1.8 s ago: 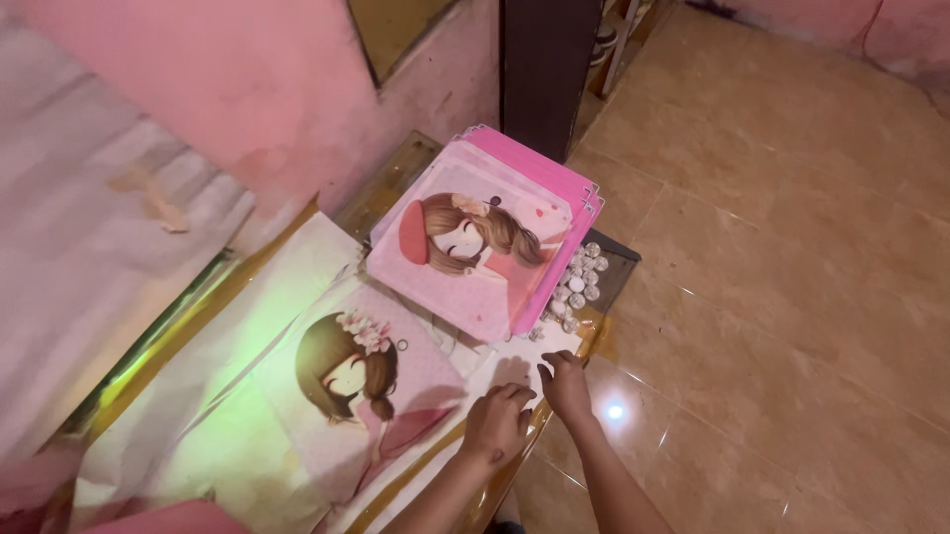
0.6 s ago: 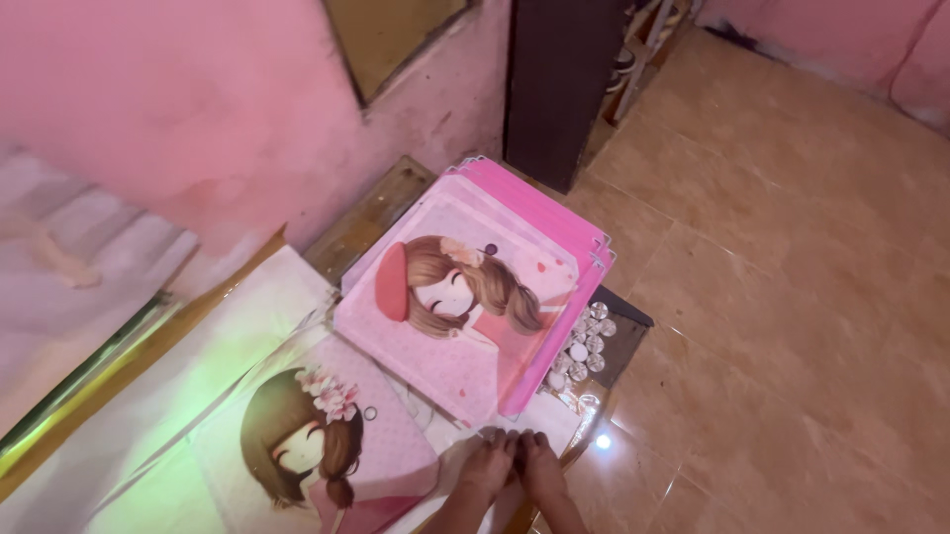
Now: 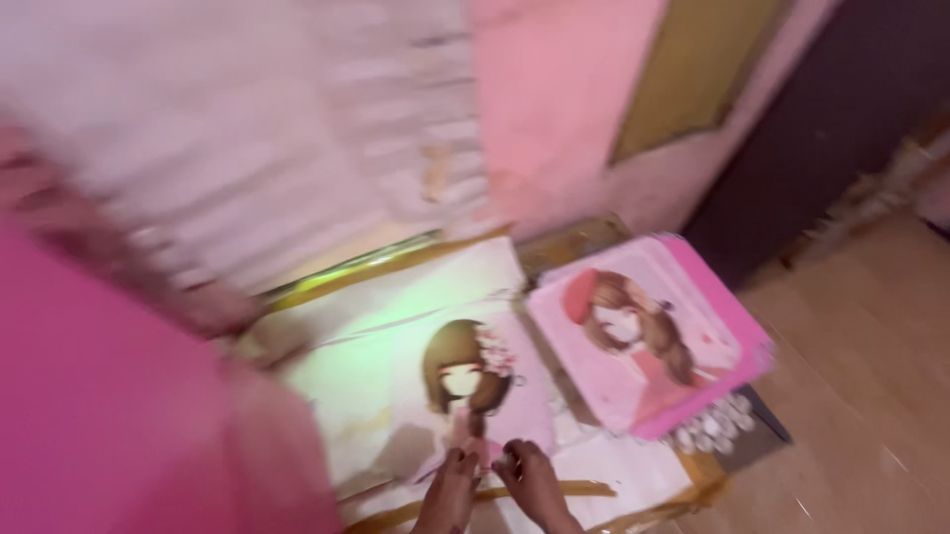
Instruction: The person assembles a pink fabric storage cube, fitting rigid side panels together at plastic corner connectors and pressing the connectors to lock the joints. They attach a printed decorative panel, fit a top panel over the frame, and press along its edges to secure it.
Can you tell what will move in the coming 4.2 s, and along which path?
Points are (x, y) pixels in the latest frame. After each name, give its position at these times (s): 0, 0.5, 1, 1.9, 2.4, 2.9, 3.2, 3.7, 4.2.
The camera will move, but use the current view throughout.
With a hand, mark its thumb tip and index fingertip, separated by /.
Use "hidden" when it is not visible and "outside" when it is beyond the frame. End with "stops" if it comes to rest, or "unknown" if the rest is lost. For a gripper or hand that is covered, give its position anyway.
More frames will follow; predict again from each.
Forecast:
left hand: (477, 478)/(476, 452) outside outside unknown
right hand: (497, 462)/(506, 449) outside/(269, 520) outside unknown

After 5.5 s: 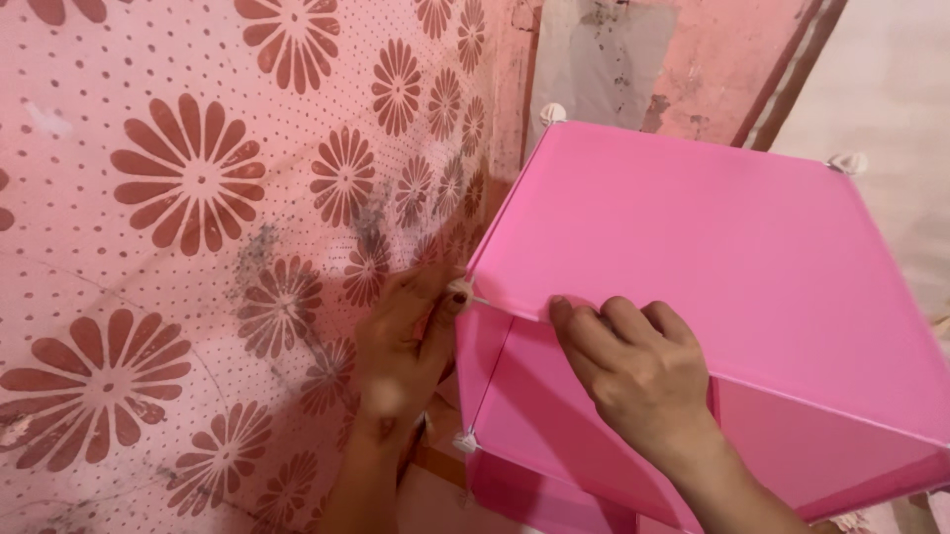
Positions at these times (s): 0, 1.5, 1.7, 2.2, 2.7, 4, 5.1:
white round plastic connector: (460, 292) (465, 320) (465, 319) (461, 301) (416, 324) hidden hidden
left hand: (457, 298)/(458, 265) (450, 302)/(472, 294) (449, 303)/(472, 297) (449, 296)/(461, 267) (618, 367)/(628, 350) outside/(743, 518) outside
right hand: (575, 325)/(563, 297) (521, 336)/(510, 295) (521, 338)/(509, 295) (527, 336)/(501, 290) (708, 380)/(710, 355) outside outside

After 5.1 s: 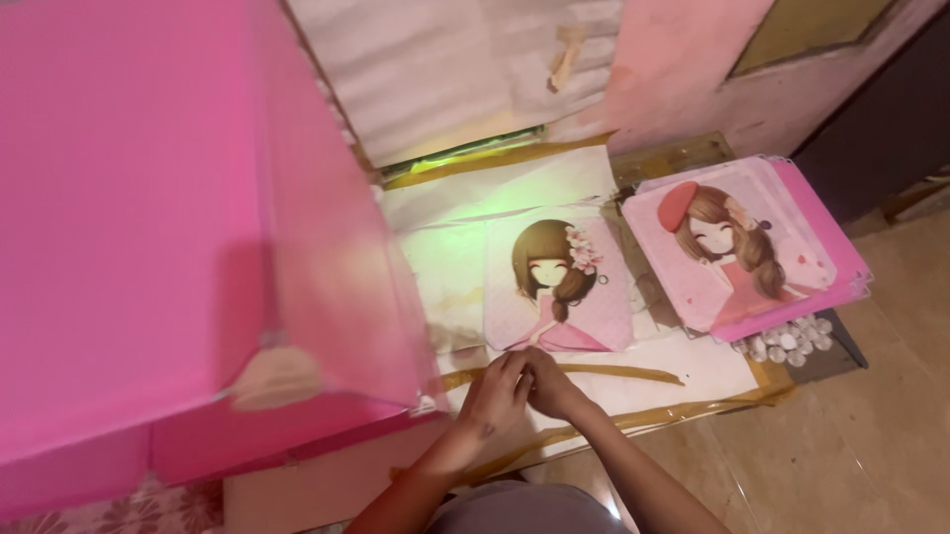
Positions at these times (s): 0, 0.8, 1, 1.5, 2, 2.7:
left hand: (528, 380)/(530, 366) (521, 355)/(512, 344) (516, 347)/(504, 333) (511, 330)/(485, 313) (499, 314)/(496, 315) (494, 296)/(495, 306)
right hand: (519, 378)/(515, 364) (583, 395)/(583, 369) (581, 393)/(579, 365) (616, 337)/(634, 317) (599, 332)/(626, 315) (594, 227)/(599, 196)

